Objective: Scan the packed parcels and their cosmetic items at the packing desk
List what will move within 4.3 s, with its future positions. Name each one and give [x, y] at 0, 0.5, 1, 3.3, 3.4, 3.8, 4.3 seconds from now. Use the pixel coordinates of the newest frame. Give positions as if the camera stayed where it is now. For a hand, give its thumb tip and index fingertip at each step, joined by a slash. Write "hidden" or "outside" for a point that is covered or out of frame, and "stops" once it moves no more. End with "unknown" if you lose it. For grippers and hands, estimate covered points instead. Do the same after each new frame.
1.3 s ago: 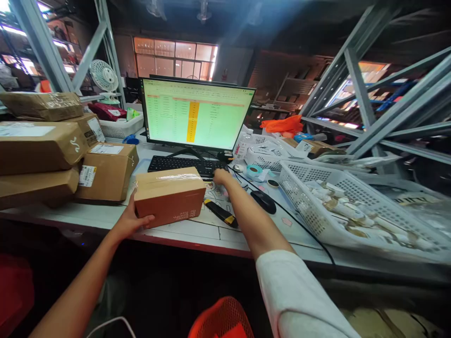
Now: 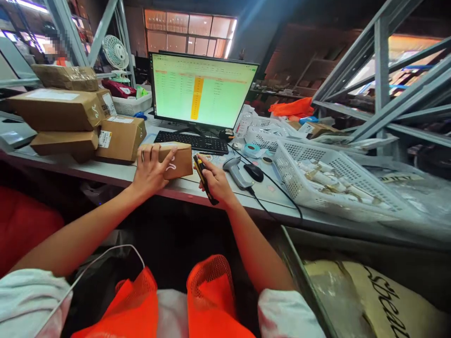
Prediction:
taped brown cardboard box: [169, 161] [171, 164] [160, 150] [170, 169] [157, 164] [162, 166] [175, 172]
black and yellow utility knife: [206, 180] [199, 177] [223, 180] [249, 150] [259, 166] [206, 177] [208, 178]
left hand: [168, 175]/[176, 147] [169, 178]/[177, 154] [157, 170]/[136, 135] [151, 184]/[152, 160] [145, 175]/[141, 153] [162, 158]/[156, 150] [172, 167]/[167, 161]
right hand: [203, 169]/[198, 155] [197, 175]/[193, 162] [210, 168]/[210, 157] [209, 161]/[210, 162] [222, 167]/[223, 168] [202, 167]/[203, 165] [181, 130]/[191, 138]

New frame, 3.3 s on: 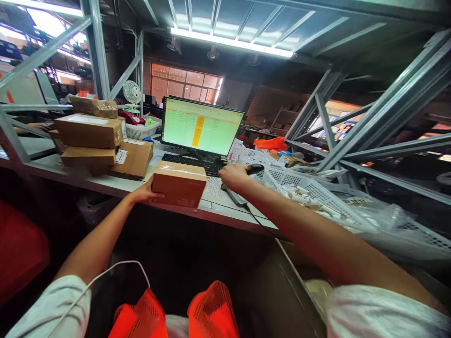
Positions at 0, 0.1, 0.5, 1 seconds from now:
taped brown cardboard box: [179, 185] [169, 179] [174, 181] [185, 187]
black and yellow utility knife: [247, 170] [254, 183] [211, 192] [213, 193]
left hand: [164, 197]/[162, 177] [160, 188]/[154, 170] [175, 174]/[170, 168] [185, 182]/[179, 177]
right hand: [214, 179]/[214, 180] [224, 185]/[224, 186] [205, 185]/[205, 184] [191, 154]/[198, 160]

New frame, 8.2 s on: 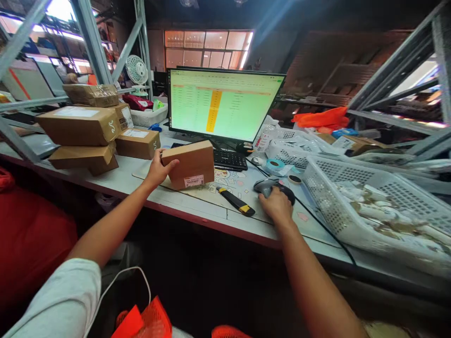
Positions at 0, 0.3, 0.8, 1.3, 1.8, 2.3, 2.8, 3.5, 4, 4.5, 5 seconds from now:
flat cardboard box with white label: [189, 165] [196, 168] [198, 169] [200, 169] [199, 169] [198, 167] [178, 180] [183, 182] [182, 179] [181, 174] [193, 178]
black and yellow utility knife: [235, 201] [235, 201] [235, 201] [235, 201] [235, 201] [235, 201] [234, 191] [216, 182] [218, 189] [223, 187] [224, 179]
gray handheld barcode scanner: [268, 188] [262, 187] [226, 193] [258, 189] [259, 190] stops
left hand: [178, 161]/[167, 152] [187, 183]/[182, 174] [187, 184]/[183, 175] [189, 186]/[185, 175] [189, 185]/[185, 175] [185, 182]/[180, 171] [151, 184]/[158, 170] [178, 172]/[178, 164] [177, 170]/[176, 164] [167, 167]/[163, 163] [186, 191]/[182, 171]
right hand: [260, 194]/[272, 189] [255, 193]/[265, 191] [227, 202]/[227, 196] [251, 174]/[259, 175] [231, 170]/[230, 163] [221, 174]/[222, 167] [229, 190]/[225, 189] [208, 172]/[211, 180] [205, 176]/[212, 184] [211, 179]/[219, 186] [217, 173]/[219, 182]

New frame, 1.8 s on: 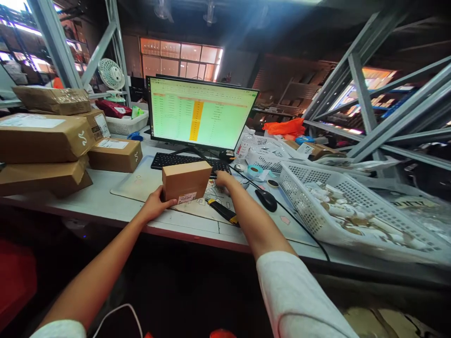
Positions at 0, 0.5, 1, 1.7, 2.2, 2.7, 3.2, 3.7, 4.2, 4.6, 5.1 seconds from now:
flat cardboard box with white label: [187, 182] [186, 180] [164, 195] [170, 196] [169, 193] [167, 187] [181, 192] [181, 192] [180, 193] [175, 193] [176, 196]
black and yellow utility knife: [223, 211] [223, 211] [222, 202] [204, 193] [207, 201] [213, 198] [212, 190] [208, 191] [215, 212] [191, 178] [178, 173]
left hand: [178, 200]/[172, 188] [172, 197]/[166, 184] [133, 202]/[142, 185] [164, 187]/[164, 177] [163, 183]/[162, 177] [152, 181]/[147, 177] [175, 208]/[169, 186] [177, 208]/[171, 188] [175, 207]/[171, 188] [171, 206]/[172, 195] [170, 208]/[171, 197]
right hand: [217, 179]/[216, 172] [209, 185]/[208, 176] [218, 202]/[214, 200] [195, 183]/[199, 191] [193, 189]/[201, 196] [199, 191]/[208, 198] [205, 183]/[206, 193] [201, 184]/[204, 193] [200, 197]/[208, 206] [178, 179]/[185, 179] [158, 184]/[165, 182]

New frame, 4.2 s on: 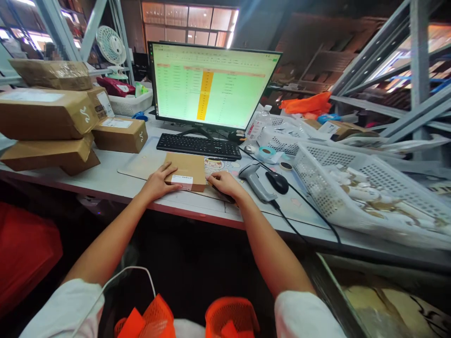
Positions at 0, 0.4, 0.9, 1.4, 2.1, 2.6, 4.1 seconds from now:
black and yellow utility knife: [221, 192] [199, 157] [186, 153] [225, 161] hidden hidden [238, 187]
left hand: [180, 187]/[177, 168] [177, 186]/[178, 174] [175, 187]/[177, 177] [175, 188]/[176, 177] [178, 188]/[179, 175] [180, 184]/[178, 176] [171, 173]/[170, 163]
right hand: [206, 177]/[214, 186] [183, 158]/[191, 159] [163, 164]/[171, 162] [199, 170]/[206, 169] [177, 169]/[177, 159] [187, 141]/[192, 144] [167, 166]/[172, 171]

